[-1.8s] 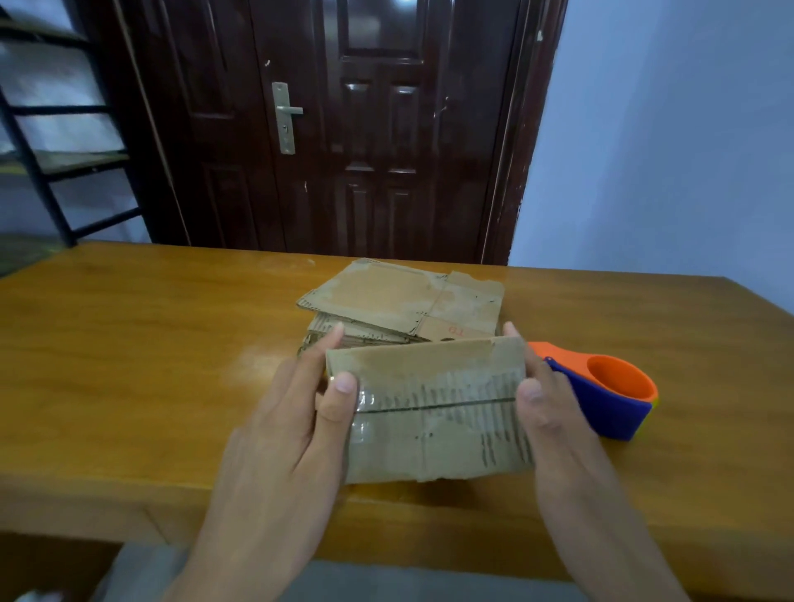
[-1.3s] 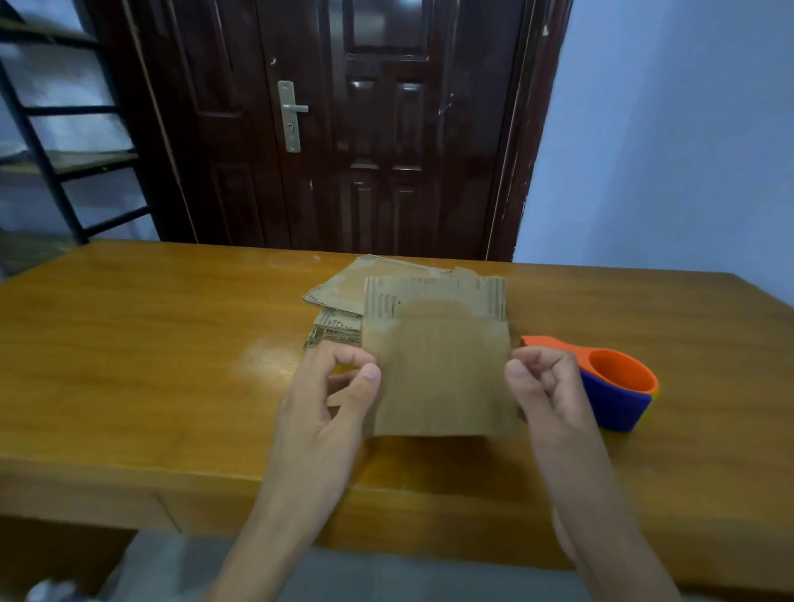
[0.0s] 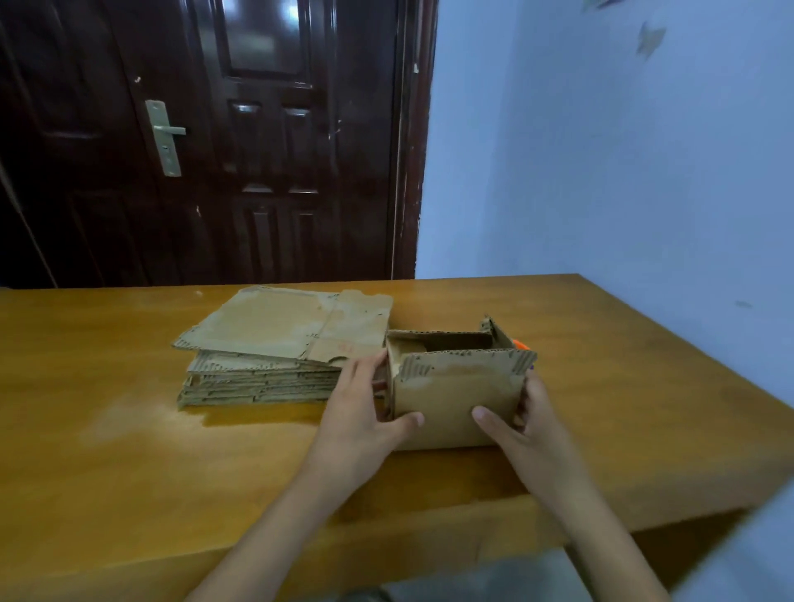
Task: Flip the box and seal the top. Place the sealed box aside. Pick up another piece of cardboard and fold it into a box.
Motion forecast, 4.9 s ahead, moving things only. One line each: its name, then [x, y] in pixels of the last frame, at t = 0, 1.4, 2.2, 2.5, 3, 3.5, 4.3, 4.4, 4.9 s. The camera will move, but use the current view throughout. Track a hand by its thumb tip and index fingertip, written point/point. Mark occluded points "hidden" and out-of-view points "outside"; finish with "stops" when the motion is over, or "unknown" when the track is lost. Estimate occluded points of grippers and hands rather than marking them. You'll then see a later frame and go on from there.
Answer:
small brown cardboard box: [457, 391] [463, 287] [455, 286] [455, 286] [438, 288] [328, 240] [277, 305] [274, 339] [310, 413]
orange and blue tape dispenser: [522, 346] [522, 346] [522, 346] [522, 346] [522, 346] [522, 346] [522, 346] [522, 346] [475, 351]
left hand: [423, 409]/[391, 341] [449, 265]/[428, 266] [333, 297]/[333, 272] [285, 334]/[283, 317] [283, 341]/[277, 315] [348, 279]/[285, 231] [262, 284]/[245, 258] [263, 325]/[245, 283] [317, 450]/[305, 380]
right hand: [476, 410]/[493, 365] [477, 300]/[483, 273] [477, 298]/[495, 301] [470, 281]/[480, 272] [456, 255]/[455, 259] [377, 243]/[377, 244] [341, 387]/[331, 354] [414, 367]/[403, 355] [470, 360]/[483, 334]

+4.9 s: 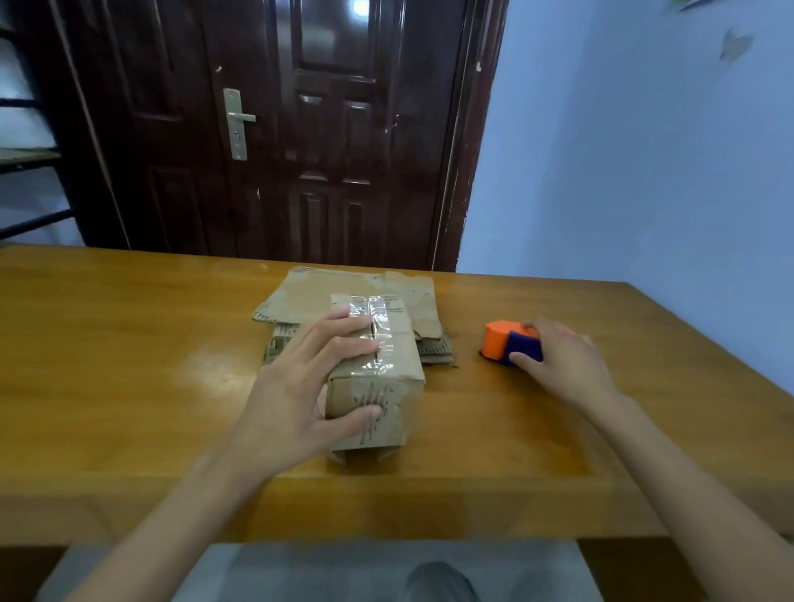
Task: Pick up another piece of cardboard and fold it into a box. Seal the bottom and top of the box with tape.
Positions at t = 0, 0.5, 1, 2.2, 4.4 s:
small brown cardboard box: [377, 372] [390, 387] [386, 404] stops
orange and blue tape dispenser: [519, 344] [501, 326] [438, 356] [433, 360] hidden
left hand: [382, 404]/[374, 345] [393, 411]/[382, 360] [377, 332]/[380, 337] [378, 335]/[375, 353] unknown
right hand: [514, 352]/[528, 329] [505, 333]/[508, 305] [445, 359]/[434, 332] [426, 390]/[429, 327] unknown

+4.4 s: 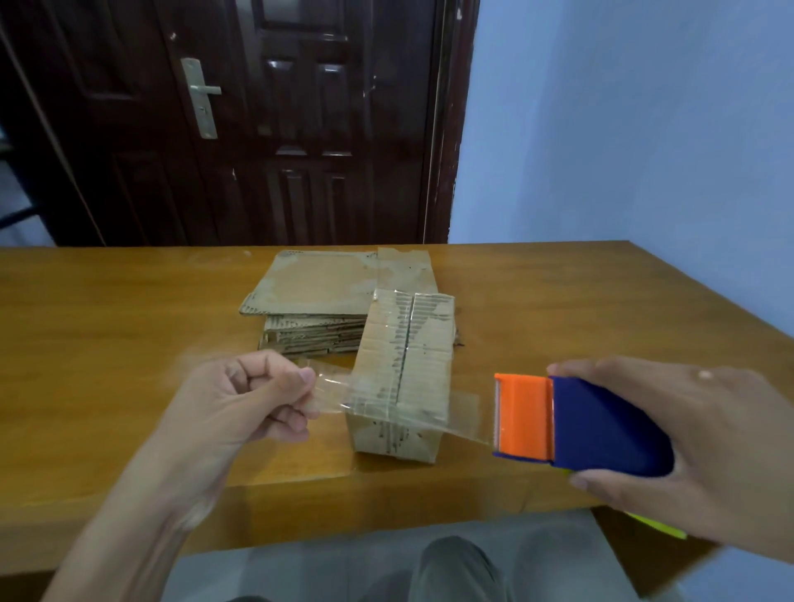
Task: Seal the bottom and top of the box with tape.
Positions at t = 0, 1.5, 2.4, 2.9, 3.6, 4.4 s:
small brown cardboard box: [404, 375] [404, 375] [404, 375] [404, 375] [435, 348] [444, 362]
orange and blue tape dispenser: hidden hidden [510, 373] [512, 370] [522, 355] [536, 359]

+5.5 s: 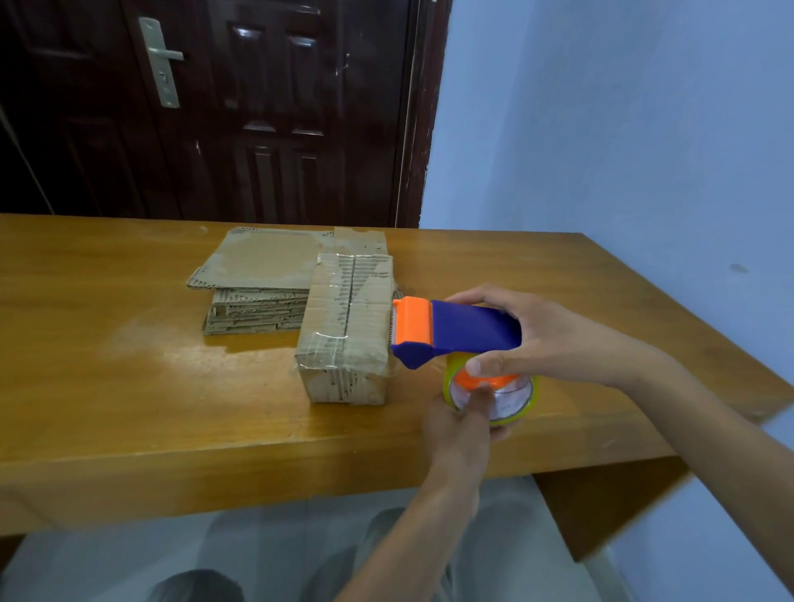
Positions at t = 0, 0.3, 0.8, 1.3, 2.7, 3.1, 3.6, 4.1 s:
small brown cardboard box: [349, 330] [349, 330] [349, 330] [349, 330] [381, 336] [382, 338] [380, 338] [372, 329]
orange and blue tape dispenser: [464, 341] [476, 335] [467, 329] [484, 330] [489, 348] [476, 336] [455, 334] [457, 330]
left hand: [489, 374]/[485, 366] [522, 379]/[497, 355] [517, 382]/[498, 342] [515, 390]/[500, 387] [405, 335]/[420, 306] [406, 323]/[422, 307] [393, 307]/[422, 307] [328, 265]/[338, 233]
right hand: [463, 364]/[447, 310] [479, 347]/[462, 316] [468, 367]/[450, 300] [479, 334]/[472, 306] [494, 360]/[467, 307] [467, 354]/[448, 302] [457, 356]/[445, 305] [462, 343]/[468, 294]

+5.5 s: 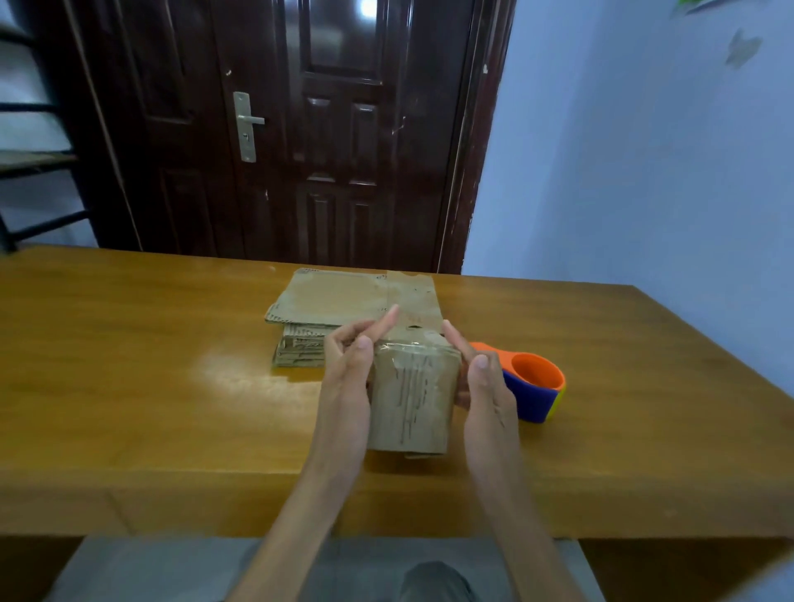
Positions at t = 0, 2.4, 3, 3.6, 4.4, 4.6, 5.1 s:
small brown cardboard box: [413, 391] [417, 406] [386, 392] [369, 371] [390, 395] [394, 396] [401, 391]
orange and blue tape dispenser: [524, 382] [524, 382] [524, 382] [524, 382] [524, 382] [524, 382] [497, 383]
left hand: [366, 335]/[400, 308] [393, 358]/[424, 336] [337, 369]/[348, 358] [324, 363]/[362, 303] [391, 391]/[393, 354] [395, 392]/[403, 362] [393, 386]/[400, 366]
right hand: [481, 347]/[445, 321] [467, 358]/[430, 335] [383, 418]/[413, 342] [401, 379]/[414, 308] [372, 437]/[401, 380] [486, 354]/[506, 327] [491, 377]/[508, 345]

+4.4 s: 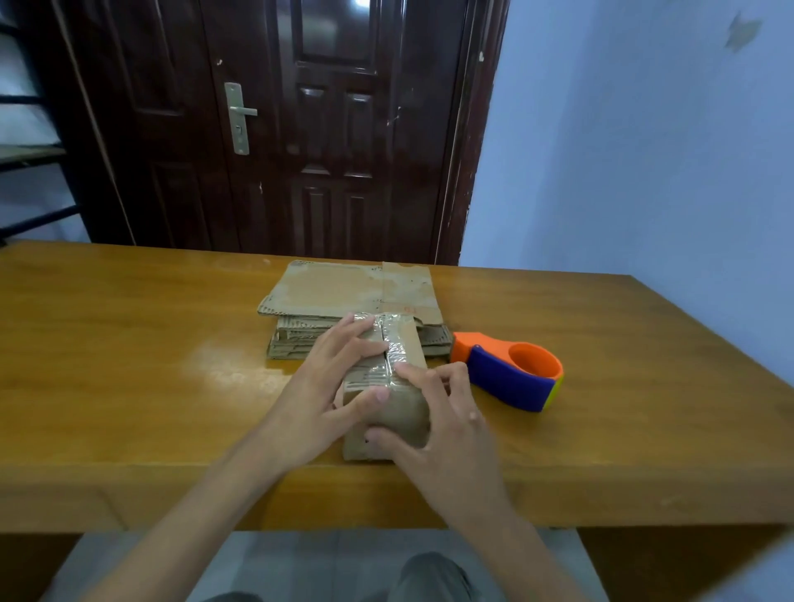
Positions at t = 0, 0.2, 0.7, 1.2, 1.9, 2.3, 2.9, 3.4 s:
small brown cardboard box: [386, 386] [390, 387] [397, 381] stops
orange and blue tape dispenser: [509, 371] [509, 371] [493, 371] [508, 372] hidden hidden hidden [462, 217]
left hand: [386, 381]/[388, 344] [390, 382]/[398, 352] [388, 376]/[395, 356] [396, 370]/[402, 356] [391, 318]/[411, 345] [394, 314]/[415, 338] [406, 299]/[410, 320] [395, 326]/[393, 338]
right hand: [367, 427]/[396, 369] [483, 342]/[502, 316] [488, 366]/[505, 334] [539, 310]/[543, 339] [471, 319]/[456, 333] [481, 304]/[464, 301] [505, 284]/[485, 284] [492, 296]/[475, 294]

